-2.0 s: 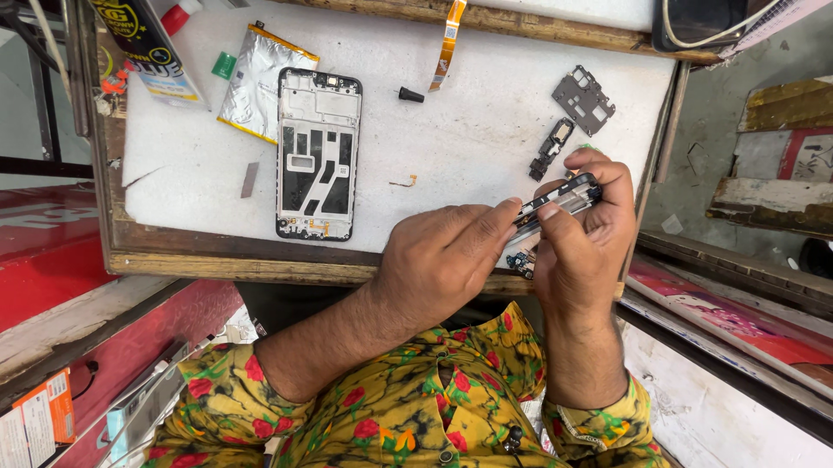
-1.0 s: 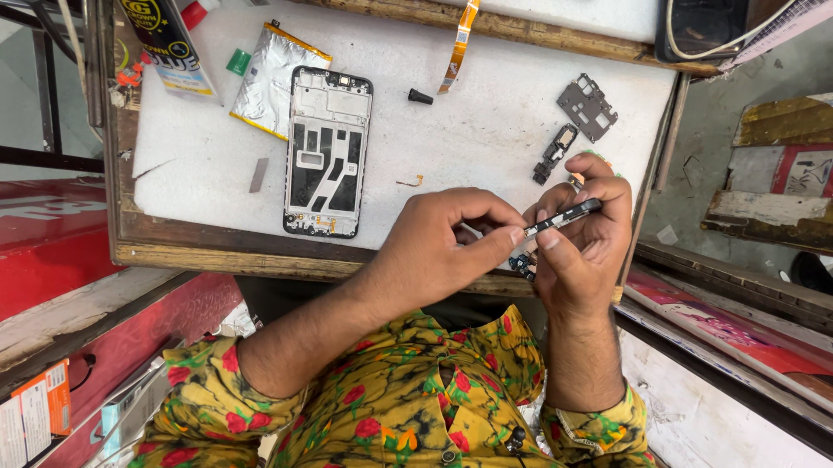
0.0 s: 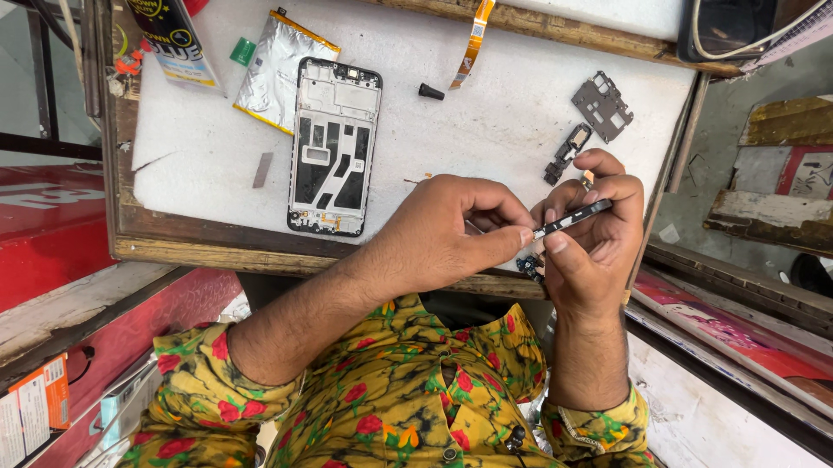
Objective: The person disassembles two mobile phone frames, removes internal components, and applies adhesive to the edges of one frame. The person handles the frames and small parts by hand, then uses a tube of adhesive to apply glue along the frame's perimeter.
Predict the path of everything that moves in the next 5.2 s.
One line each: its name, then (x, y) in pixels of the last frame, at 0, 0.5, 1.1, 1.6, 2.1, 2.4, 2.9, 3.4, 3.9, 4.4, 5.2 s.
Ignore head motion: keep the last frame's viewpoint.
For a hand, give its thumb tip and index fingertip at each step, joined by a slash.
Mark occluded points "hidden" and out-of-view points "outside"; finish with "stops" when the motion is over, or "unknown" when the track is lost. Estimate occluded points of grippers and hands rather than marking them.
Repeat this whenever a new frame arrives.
black phone frame with blue tape strips: (534, 237) (530, 239) (526, 230) (526, 227) (523, 222) (527, 213) (519, 202) (496, 192) (488, 191) (491, 193) (482, 198)
left hand: (526, 237)/(527, 233) (523, 236)/(521, 232) (510, 223)/(509, 215) (509, 222)/(514, 208) (511, 216)/(513, 202) (501, 228)/(507, 190) (466, 233)/(472, 194) (465, 231)/(458, 184) (364, 216)/(358, 188) (440, 224)/(437, 183) (450, 206)/(438, 201)
right hand: (551, 236)/(590, 203) (561, 233)/(585, 200) (545, 216)/(574, 185) (544, 214)/(569, 186) (539, 211)/(565, 177) (541, 203)/(561, 164) (550, 180)/(575, 135) (495, 193)/(491, 150) (485, 190)/(478, 158) (486, 196)/(479, 155) (499, 179)/(513, 116)

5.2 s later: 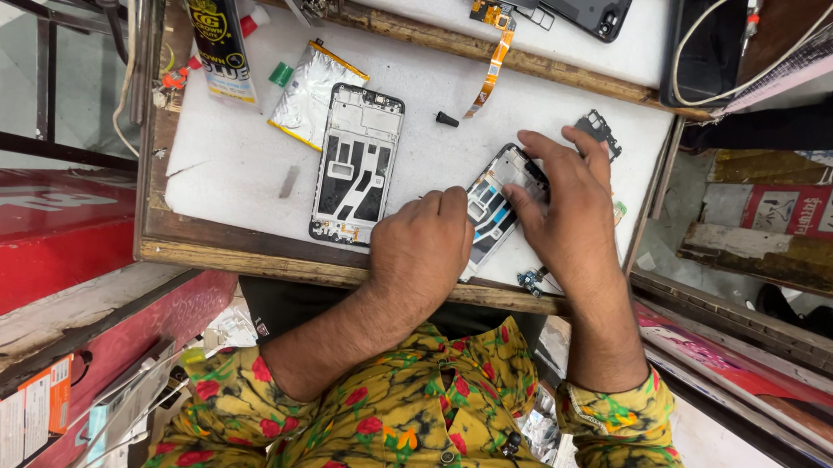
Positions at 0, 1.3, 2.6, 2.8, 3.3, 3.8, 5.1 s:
black phone frame with blue tape strips: (493, 211) (520, 250) (514, 249) (513, 251) (511, 252) (511, 253) (501, 250)
left hand: (462, 217)/(453, 212) (508, 268)/(503, 250) (496, 256)/(494, 251) (498, 258)/(497, 247) (501, 272)/(494, 249) (499, 265)/(496, 258) (488, 258)/(490, 247)
right hand: (508, 194)/(524, 138) (537, 252)/(551, 233) (525, 256)/(541, 234) (523, 257)/(540, 235) (523, 254)/(540, 232) (513, 262)/(540, 236) (503, 261)/(530, 231)

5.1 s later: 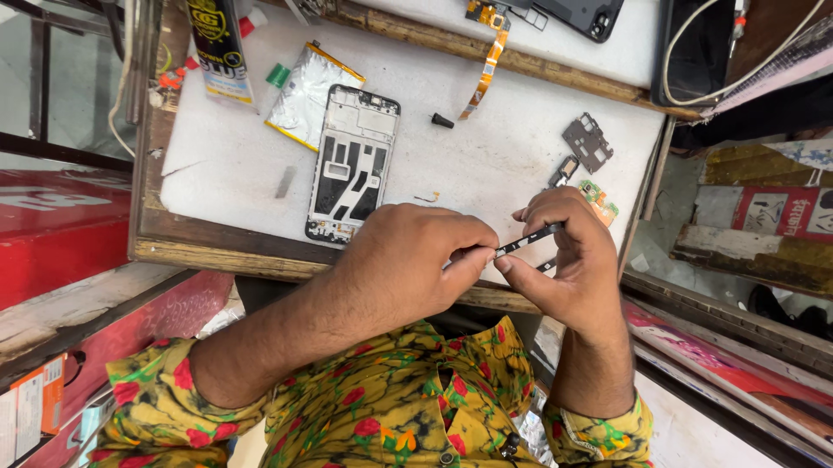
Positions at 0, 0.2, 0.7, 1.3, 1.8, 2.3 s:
black phone frame with blue tape strips: (501, 251) (502, 250) (497, 247) (484, 241) (484, 239) (490, 236)
left hand: (488, 258)/(490, 248) (489, 252)/(489, 245) (484, 254)/(478, 249) (472, 234)/(473, 225) stops
right hand: (503, 262)/(530, 231) (500, 258)/(529, 228) (499, 260)/(523, 228) (509, 232)/(511, 206) stops

